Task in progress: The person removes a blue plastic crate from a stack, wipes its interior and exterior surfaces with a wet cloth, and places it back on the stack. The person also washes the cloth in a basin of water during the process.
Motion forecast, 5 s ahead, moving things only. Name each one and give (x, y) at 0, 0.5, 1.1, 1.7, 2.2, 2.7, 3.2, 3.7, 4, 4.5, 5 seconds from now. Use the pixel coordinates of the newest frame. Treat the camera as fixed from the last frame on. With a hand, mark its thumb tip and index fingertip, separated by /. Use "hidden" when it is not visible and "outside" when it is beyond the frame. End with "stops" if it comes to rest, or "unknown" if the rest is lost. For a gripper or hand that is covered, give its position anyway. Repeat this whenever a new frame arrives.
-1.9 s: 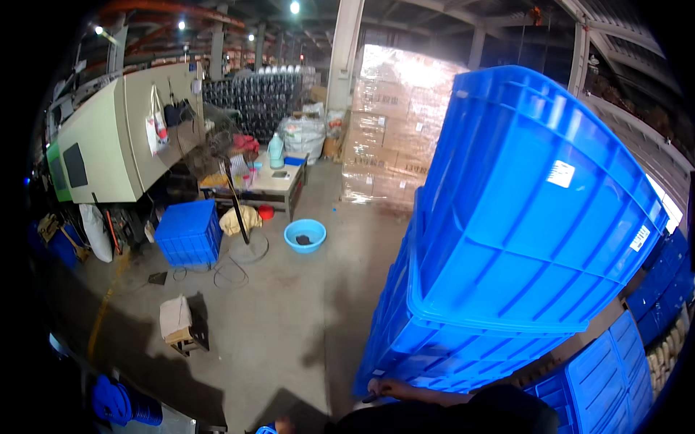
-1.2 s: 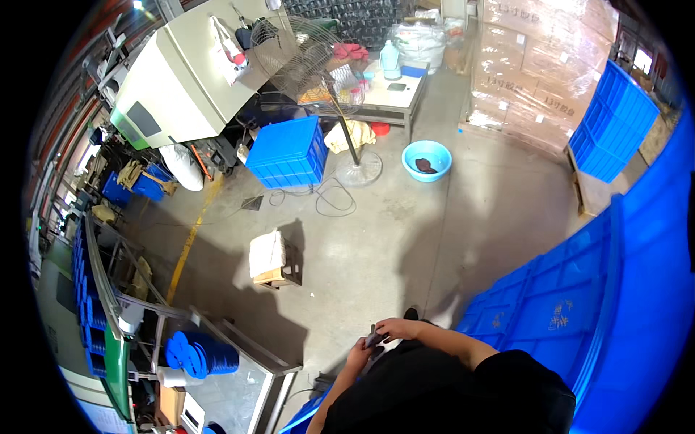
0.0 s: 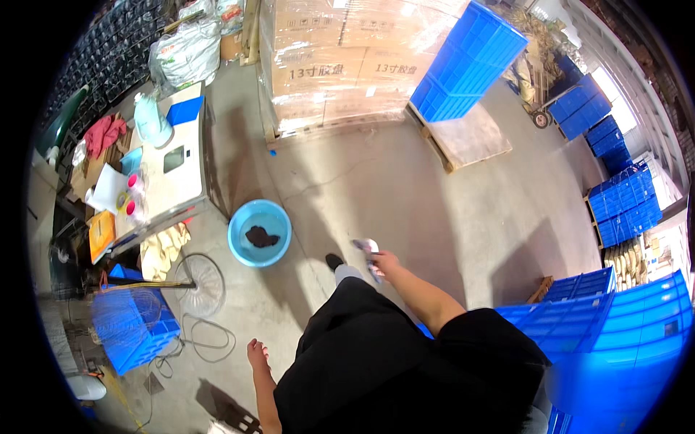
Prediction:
pink and gray work glove: (368, 256) (217, 192) (172, 173) (179, 192) stops
brown cloth: (261, 237) (261, 237) (261, 237) (261, 237) (261, 237) (260, 246) (266, 242) (258, 245) (267, 235) (252, 216) (253, 222)
left hand: (260, 341)/(256, 336) (314, 339)/(316, 340) (283, 274)/(283, 278) (304, 238)/(304, 243) (288, 248)/(290, 249) (268, 251)/(269, 247) (265, 247)/(262, 243) (271, 246)/(273, 253) (272, 239)/(267, 242) (258, 201)/(251, 205) (256, 231)/(256, 231)
right hand: (371, 254)/(371, 251) (221, 176)/(221, 175) (175, 156)/(176, 157) (335, 134)/(338, 133) (264, 206)/(263, 207) (266, 243)/(261, 242) (263, 245)/(264, 241) (259, 237)/(256, 235) (261, 230)/(263, 234) (248, 216)/(250, 221) (243, 224)/(246, 221)

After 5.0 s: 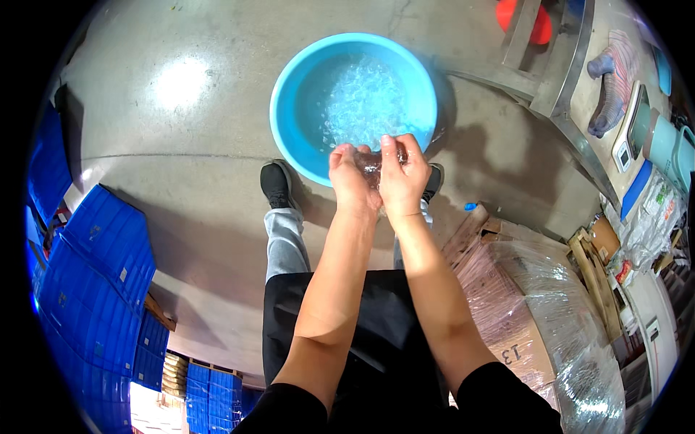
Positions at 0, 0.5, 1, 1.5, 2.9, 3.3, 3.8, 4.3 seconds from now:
brown cloth: (370, 165) (380, 202) (357, 240) (379, 326) hidden (229, 313) (95, 345) hidden
left hand: (351, 146)/(352, 145) (398, 231)/(410, 230) (367, 153)/(375, 150) (446, 217)/(448, 193) (375, 174)/(380, 167) (212, 313)/(213, 254) (101, 349)/(93, 338) unknown
right hand: (385, 138)/(390, 151) (341, 250)/(349, 247) (393, 274)/(382, 209) (364, 319)/(341, 305) (369, 249)/(369, 232) (250, 329)/(252, 290) (91, 334)/(87, 314) unknown

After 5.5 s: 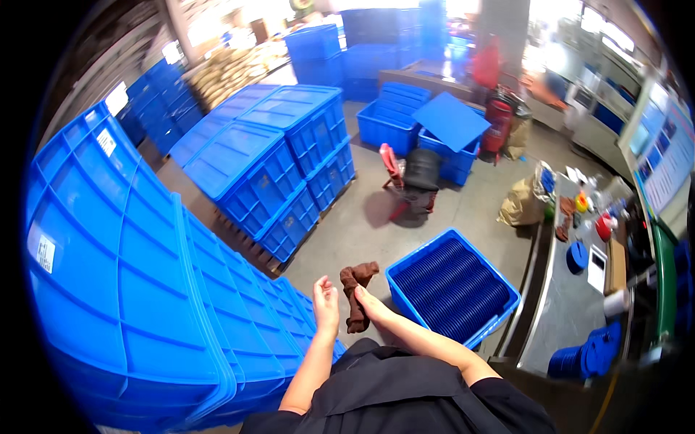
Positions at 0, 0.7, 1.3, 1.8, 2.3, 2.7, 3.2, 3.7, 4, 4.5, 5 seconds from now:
brown cloth: (356, 291) (309, 186) (320, 130) (343, 94) (349, 79) (335, 85) (362, 94) (361, 92) (361, 83) (382, 61) (362, 51)
blue plastic crate lid: (392, 114) (392, 114) (392, 114) (392, 114) (392, 114) (392, 114) (393, 113) (388, 111) (377, 111) (374, 72) (375, 59)
left hand: (332, 288)/(329, 278) (289, 194)/(303, 190) (309, 122)/(318, 125) (333, 94)/(336, 96) (339, 75)/(342, 76) (337, 84)/(334, 87) (356, 88)/(353, 92) (357, 88)/(355, 92) (358, 80)/(357, 85) (388, 61)/(388, 62) (359, 43)/(362, 46)
right hand: (356, 289)/(345, 284) (297, 196)/(291, 188) (329, 127)/(330, 129) (358, 84)/(356, 87) (364, 75)/(364, 77) (379, 102)/(380, 104) (409, 106)/(413, 101) (407, 105)/(408, 103) (396, 104)/(395, 105) (390, 65)/(390, 66) (391, 50)/(391, 52)

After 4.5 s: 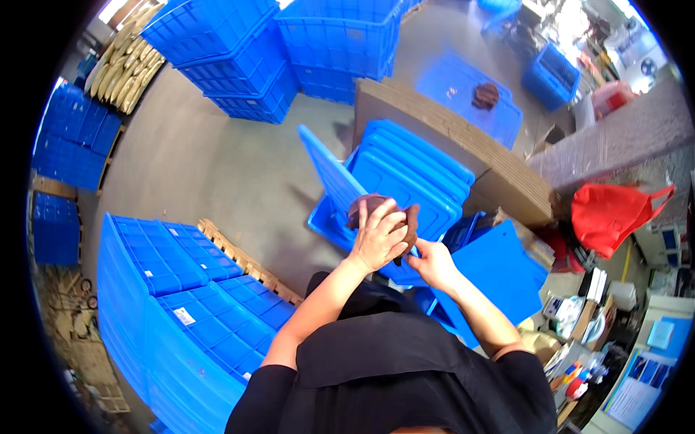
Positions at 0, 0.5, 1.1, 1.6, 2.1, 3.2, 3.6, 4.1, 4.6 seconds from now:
brown cloth: (382, 221) (303, 109) (324, 162) (252, 96) (331, 109) (289, 73) (402, 175) (359, 84) (470, 227)
blue plastic crate lid: (350, 202) (355, 197) (338, 155) (390, 200) (376, 194) (411, 183) (399, 140) (405, 165) (447, 189)
left hand: (406, 242)/(403, 228) (290, 69)/(305, 74) (362, 137)/(355, 137) (264, 57)/(272, 62) (402, 181)/(373, 165) (281, 18)/(297, 21) (453, 234)/(472, 159) (356, 28)/(353, 28) (490, 278)/(522, 247)
right hand: (408, 259)/(406, 244) (429, 290)/(429, 269) (384, 214)/(393, 202) (541, 353)/(566, 313) (385, 218)/(398, 213) (454, 333)/(487, 275) (422, 264)/(459, 211) (394, 309)/(443, 252) (467, 313)/(493, 264)

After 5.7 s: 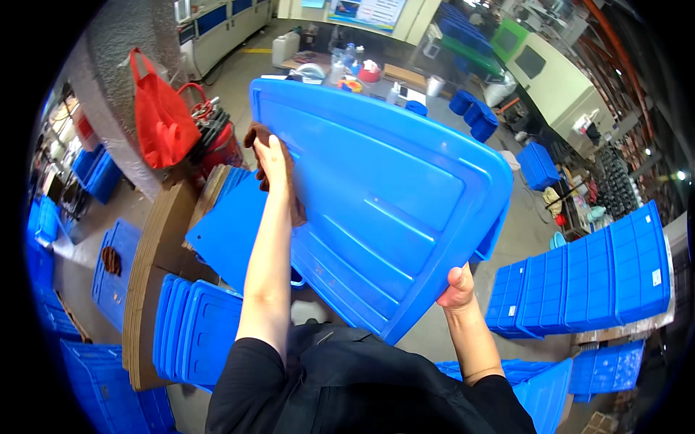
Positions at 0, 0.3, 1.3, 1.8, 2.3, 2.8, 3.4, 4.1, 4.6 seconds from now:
brown cloth: (278, 174) (432, 216) (447, 224) (440, 228) (452, 231) (469, 248) (475, 221) (479, 196) (470, 186)
blue plastic crate lid: (375, 204) (428, 201) (529, 222) (499, 208) (479, 211) (473, 218) (472, 218) (477, 214) (481, 210)
left hand: (274, 138)/(262, 138) (457, 236)/(455, 211) (439, 210)/(437, 208) (434, 223)/(433, 219) (447, 223)/(440, 224) (465, 243)/(458, 243) (475, 219)/(468, 219) (481, 189)/(475, 188) (472, 176)/(470, 169)
right hand: (458, 273)/(435, 232) (484, 252)/(471, 229) (545, 234)/(540, 229) (526, 199)/(519, 199) (514, 211)/(512, 211) (512, 220)/(510, 220) (509, 217)/(515, 215) (511, 211)/(513, 207) (511, 211)/(514, 207)

